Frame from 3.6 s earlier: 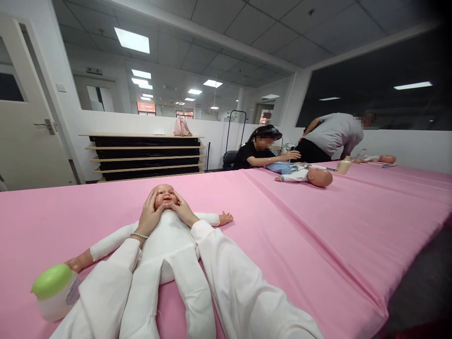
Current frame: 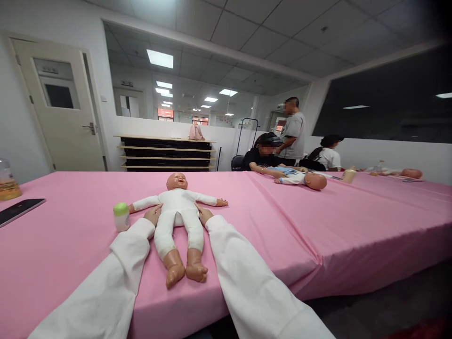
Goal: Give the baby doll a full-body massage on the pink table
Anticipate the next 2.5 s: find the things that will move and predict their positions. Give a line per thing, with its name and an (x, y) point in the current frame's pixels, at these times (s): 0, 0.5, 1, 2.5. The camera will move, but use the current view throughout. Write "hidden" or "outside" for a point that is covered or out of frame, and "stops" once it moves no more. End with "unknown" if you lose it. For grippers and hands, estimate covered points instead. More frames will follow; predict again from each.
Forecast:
small white bottle with green cap: (122, 217) (122, 217) (122, 217) (141, 205)

